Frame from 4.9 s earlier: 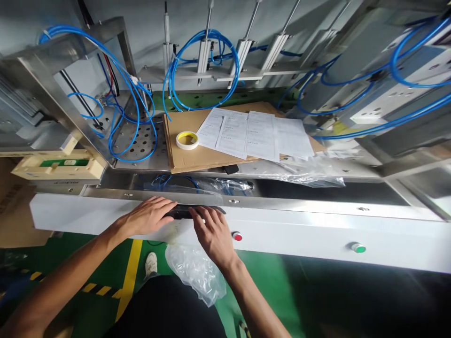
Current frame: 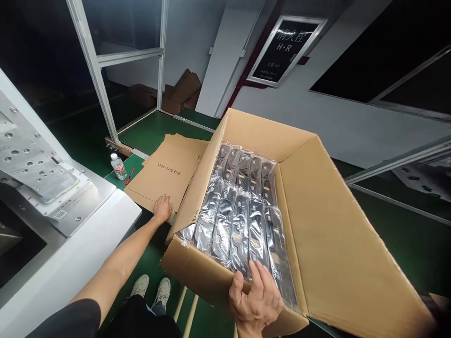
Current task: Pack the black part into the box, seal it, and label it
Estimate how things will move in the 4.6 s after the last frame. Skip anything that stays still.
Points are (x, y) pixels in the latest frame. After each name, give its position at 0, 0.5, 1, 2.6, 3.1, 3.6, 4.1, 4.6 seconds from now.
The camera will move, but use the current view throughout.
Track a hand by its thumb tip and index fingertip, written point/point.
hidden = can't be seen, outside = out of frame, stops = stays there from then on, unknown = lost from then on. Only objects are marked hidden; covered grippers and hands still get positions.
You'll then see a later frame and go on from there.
printed cardboard divider sheet: (166, 174) (166, 177) hidden (418, 287) (299, 233) (262, 217) (254, 215) (252, 213)
brown cardboard box: (247, 225) (249, 224) (251, 226) (247, 272) (261, 290) (273, 256) (259, 252) (257, 247)

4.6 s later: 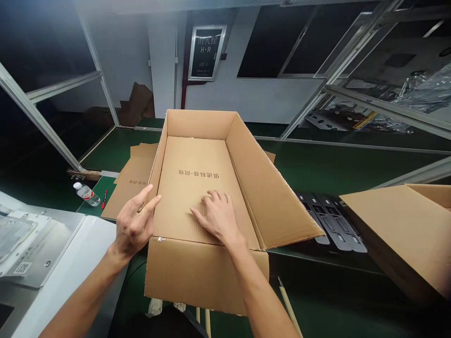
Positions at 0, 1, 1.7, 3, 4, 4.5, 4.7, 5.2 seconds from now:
printed cardboard divider sheet: (199, 186) (201, 185) (201, 171) stops
brown cardboard box: (204, 208) (211, 201) (201, 204) (198, 186) (209, 192) (208, 189) (208, 192) (203, 197)
left hand: (149, 203)/(160, 195) (148, 205)/(161, 192) (145, 203)/(156, 197) (139, 216)/(142, 195) (195, 211)/(192, 197) (194, 212)/(192, 197) (195, 212)/(192, 197) (193, 231)/(204, 220)
right hand: (191, 206)/(198, 198) (182, 189)/(186, 175) (202, 236)/(201, 222) (230, 205)/(244, 184) (221, 134)/(224, 128) (219, 128)/(221, 133) (212, 151)/(212, 153) (197, 157)/(200, 153)

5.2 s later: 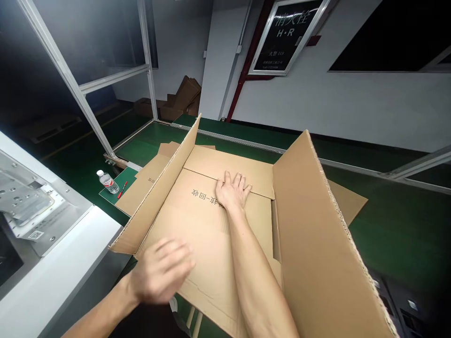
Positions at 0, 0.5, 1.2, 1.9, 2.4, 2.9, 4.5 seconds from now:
brown cardboard box: (215, 230) (218, 235) (224, 241) (205, 231) (200, 222) (199, 212) (200, 226)
left hand: (176, 279)/(194, 273) (166, 195)/(175, 180) (207, 257)/(213, 228) (216, 197)/(225, 188) (229, 161)/(226, 152) (233, 165)/(229, 151) (242, 188)/(243, 174)
right hand: (220, 178)/(227, 173) (220, 181)/(227, 173) (332, 214)/(349, 233) (207, 214)/(223, 211) (187, 278)/(207, 266) (182, 275)/(198, 259) (181, 289)/outside

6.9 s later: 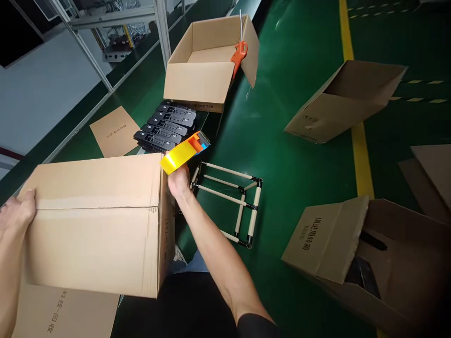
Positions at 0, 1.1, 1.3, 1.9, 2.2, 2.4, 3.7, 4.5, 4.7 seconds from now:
brown cardboard box: (97, 223) (105, 217) (93, 213) (85, 200) (85, 200) (85, 200) (85, 200) hidden hidden
blue and orange tape dispenser: (186, 153) (109, 190) (115, 186) (94, 193) (85, 196) (78, 198) (52, 197) (146, 193) (159, 196)
left hand: (31, 186)/(12, 192) (81, 196)/(79, 183) (65, 193)/(79, 184) (62, 181)/(62, 202) (2, 183)/(19, 196) outside (23, 191)/(35, 201) unknown
right hand: (178, 153)/(177, 154) (114, 194)/(115, 177) (117, 193)/(114, 177) unknown

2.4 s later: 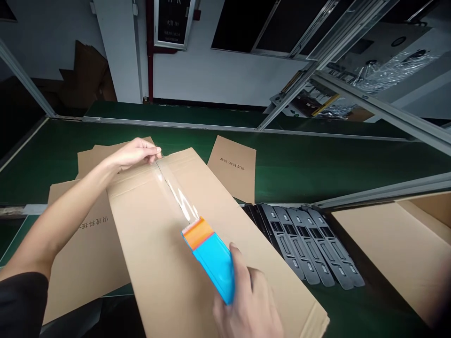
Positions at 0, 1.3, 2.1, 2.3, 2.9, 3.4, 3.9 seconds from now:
brown cardboard box: (204, 252) (204, 252) hidden hidden hidden outside (224, 325)
blue and orange tape dispenser: (209, 256) (190, 216) outside outside outside outside outside
right hand: (229, 275)/(225, 239) (216, 240)/(205, 208) outside unknown

